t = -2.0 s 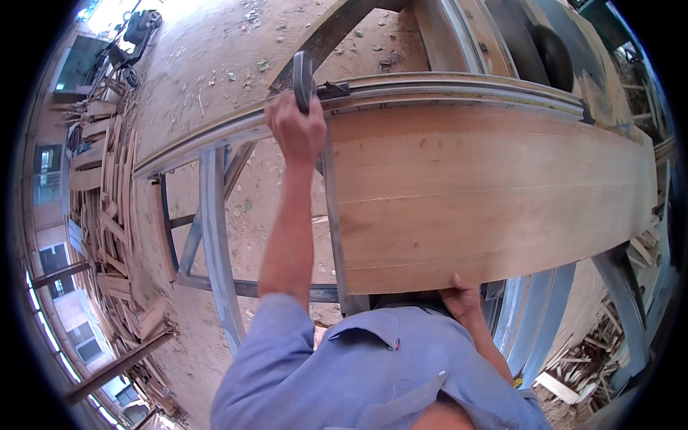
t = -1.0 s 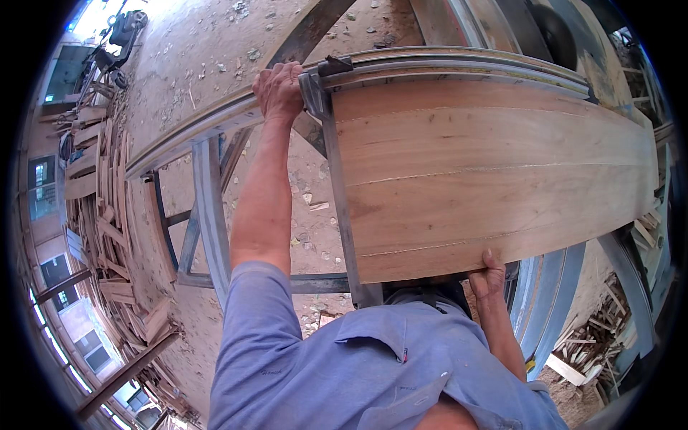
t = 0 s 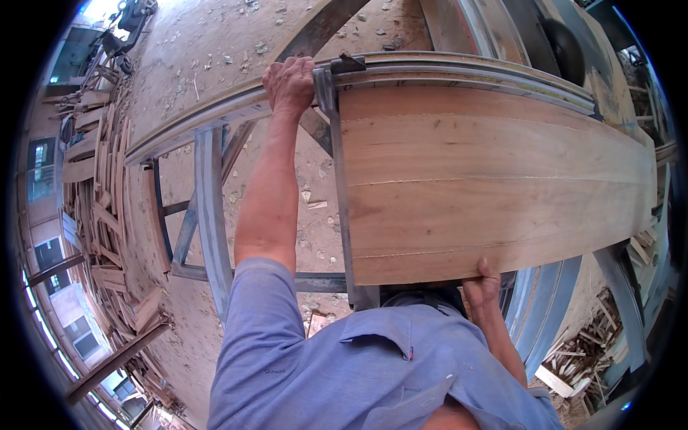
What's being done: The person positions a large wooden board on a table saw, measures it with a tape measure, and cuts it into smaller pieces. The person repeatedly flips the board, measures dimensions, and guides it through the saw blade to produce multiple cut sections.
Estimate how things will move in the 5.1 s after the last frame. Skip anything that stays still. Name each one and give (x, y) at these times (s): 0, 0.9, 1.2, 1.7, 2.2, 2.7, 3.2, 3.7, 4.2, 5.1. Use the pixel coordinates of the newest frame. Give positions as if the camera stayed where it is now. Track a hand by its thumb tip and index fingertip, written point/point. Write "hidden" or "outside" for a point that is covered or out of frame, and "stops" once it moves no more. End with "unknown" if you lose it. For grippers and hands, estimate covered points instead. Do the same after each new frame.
wide wooden panel: (489, 185) (490, 186) (490, 187) (495, 184) (503, 186) (528, 193) (541, 192) (542, 181) (495, 180) (512, 166)
metal sliding saw table with fence: (540, 303) (540, 303) (540, 303) (540, 303) (540, 303) (540, 303) (540, 303) (540, 303) (540, 303) (561, 274)
dark metal flip stop: (326, 88) (326, 88) (325, 93) (329, 94) (322, 97) (338, 71) stops
left hand: (309, 62)/(310, 61) (343, 46)/(315, 58) (346, 67)/(326, 68) (339, 72)/(323, 70) (332, 71)/(322, 65) (446, 88)/(426, 44) (438, 96)/(414, 48) (434, 90)/(414, 58) (461, 92)/(433, 51) (462, 84)/(434, 44)
right hand: (481, 260)/(485, 242) (471, 259)/(476, 241) (472, 259)/(477, 241) (489, 260)/(486, 244) (477, 270)/(469, 261) (577, 274)/(575, 270) (599, 243)/(592, 240) (595, 227)/(591, 227) (603, 229)/(598, 226) (543, 230)/(548, 213)

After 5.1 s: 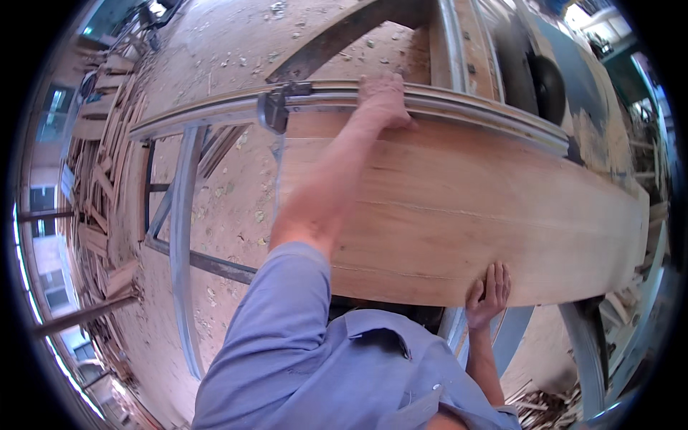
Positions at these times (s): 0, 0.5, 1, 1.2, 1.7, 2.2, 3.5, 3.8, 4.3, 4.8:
wide wooden panel: (451, 213) (496, 213) (509, 211) (509, 213) (494, 209) (476, 203) (449, 273) (427, 314) (408, 343) (388, 347)
metal sliding saw table with fence: (500, 333) (494, 323) (497, 326) (499, 323) (501, 324) (500, 328) (478, 376) (457, 402) outside outside
left hand: (413, 123)/(393, 82) (413, 114)/(401, 69) (409, 107)/(397, 63) (410, 106)/(399, 63) (411, 101)/(401, 61) (411, 93)/(401, 56) (411, 178)/(400, 122) (350, 289)/(327, 266) (330, 342)/(306, 324) (287, 343)/(272, 320)
right hand: (482, 284)/(492, 268) (474, 264)/(490, 248) (474, 259)/(490, 244) (475, 260)/(491, 245) (474, 259)/(493, 244) (473, 259)/(494, 244) (459, 321)/(476, 312) (450, 353)/(464, 346) (479, 368)/(495, 363) (485, 383)/(498, 378)

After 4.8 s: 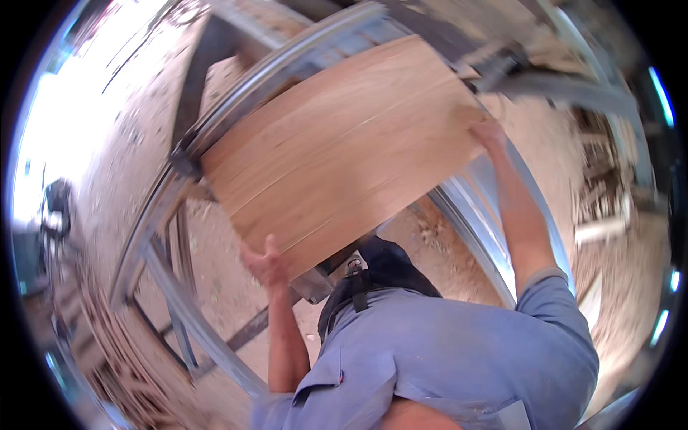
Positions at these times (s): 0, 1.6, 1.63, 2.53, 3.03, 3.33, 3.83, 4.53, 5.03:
wide wooden panel: (339, 156) (540, 346) (544, 349) (557, 324) (554, 327) (549, 332) (538, 335) (535, 337) (531, 335)
left hand: (268, 237)/(244, 234) (578, 236)/(566, 218) (586, 244)/(577, 224) (592, 274)/(592, 267) (592, 276)/(590, 272) (593, 261)/(596, 254) (596, 254)/(598, 249) (599, 266)/(599, 261) (599, 263)/(598, 259)
right hand: (473, 126)/(479, 117) (468, 418)/(461, 414) (467, 420)/(462, 416) (486, 379)/(484, 378) (482, 374)/(479, 374) (501, 368)/(494, 372) (507, 362)/(493, 372) (514, 359)/(497, 370) (514, 369)/(501, 380)

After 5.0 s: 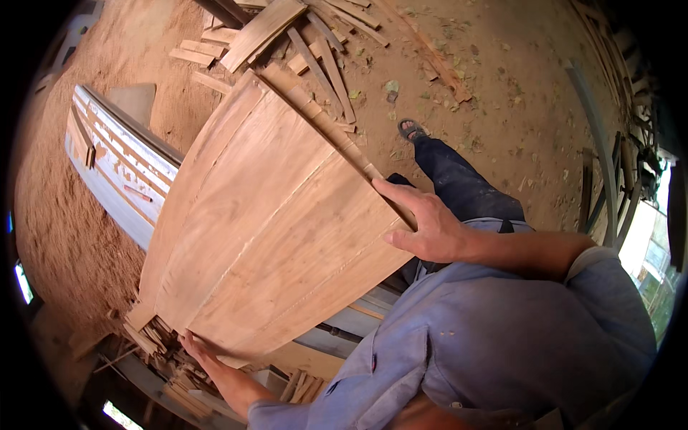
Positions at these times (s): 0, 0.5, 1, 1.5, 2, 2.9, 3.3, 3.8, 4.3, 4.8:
wide wooden panel: (269, 220) (248, 271) (248, 271) (248, 271) (248, 271) (248, 271) (248, 271) (248, 271) (262, 242) (260, 235)
yellow tape measure: hidden (399, 386) (392, 383) (385, 380) (351, 369) (440, 343) (490, 346) (334, 270) (394, 193) (395, 197)
left hand: (184, 329)/(183, 325) (270, 344)/(255, 359) (411, 354)/(409, 367) (373, 337)/(370, 332) (360, 299)/(340, 292) (398, 303)/(370, 293) (273, 361)/(272, 360) (294, 302)/(289, 322) (284, 310)/(279, 333) (282, 314)/(275, 337)
right hand: (392, 233)/(382, 179) (396, 186)/(372, 147) (346, 258)/(312, 255) (391, 325)/(356, 338) (367, 280)/(327, 274) (438, 257)/(411, 248) (490, 148)/(497, 148) (333, 205)/(340, 193) (393, 156)/(393, 150) (391, 161)/(393, 155)

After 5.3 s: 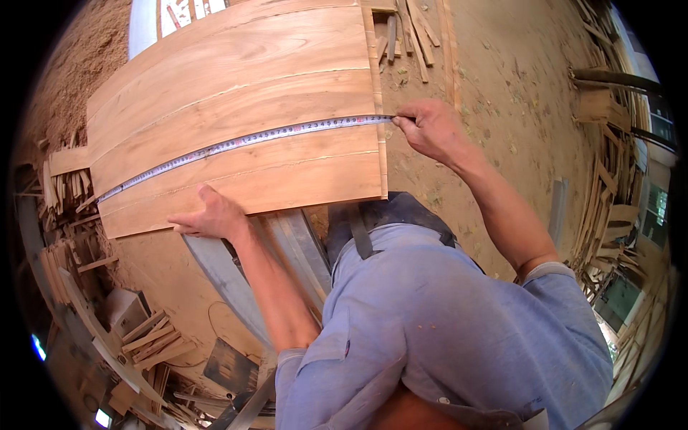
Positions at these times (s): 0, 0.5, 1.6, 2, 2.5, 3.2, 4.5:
wide wooden panel: (237, 118) (238, 114) (217, 89) (217, 89) (217, 89) (217, 89) hidden
yellow tape measure: (404, 118) (399, 113) (433, 134) (403, 144) (389, 153) (416, 116) hidden
left hand: (200, 188)/(170, 221) (201, 188)/(173, 221) (253, 226)/(229, 225) (265, 228)/(238, 222) (262, 225)/(238, 218) (272, 218)/(246, 211) outside
right hand: (400, 120)/(400, 118) (400, 119)/(397, 116) (412, 161)/(418, 165) (400, 165)/(402, 162) (398, 169)/(397, 167) (406, 136)/(412, 142) (347, 328)/(343, 323)

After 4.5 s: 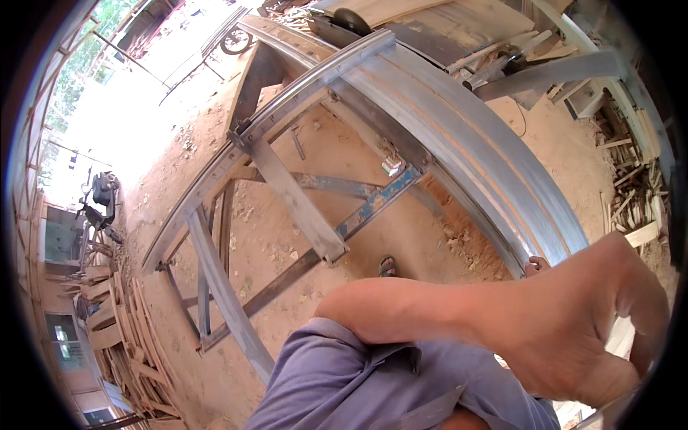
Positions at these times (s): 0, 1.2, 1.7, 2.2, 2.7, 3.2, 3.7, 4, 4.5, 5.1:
wooden panel offcut: (398, 9) (398, 9) (398, 9) (398, 9) (394, 21) (422, 20) (444, 9) (437, 12) (443, 20) (445, 14)
metal sliding saw table with fence: (462, 145) (425, 104) (381, 80) (351, 63) (346, 70) (355, 87) (378, 109) (380, 120) (384, 133) (400, 82)
left hand: (607, 386)/(615, 375) (292, 87)/(282, 90) (264, 66)/(260, 74) (253, 60)/(250, 66) (249, 59)/(246, 66) (248, 68)/(246, 75) (256, 73)/(254, 81) (257, 81)/(255, 88) (269, 96)/(261, 91) (475, 46)/(458, 54)
right hand: (530, 262)/(529, 263) (526, 127)/(525, 123) (454, 25)/(454, 25) (391, 1)/(386, 1) (366, 3)/outside (395, 10)/(388, 6) (459, 45)/(460, 34) (485, 51)/(495, 47) (512, 54)/(514, 58) (497, 55)/(501, 58)

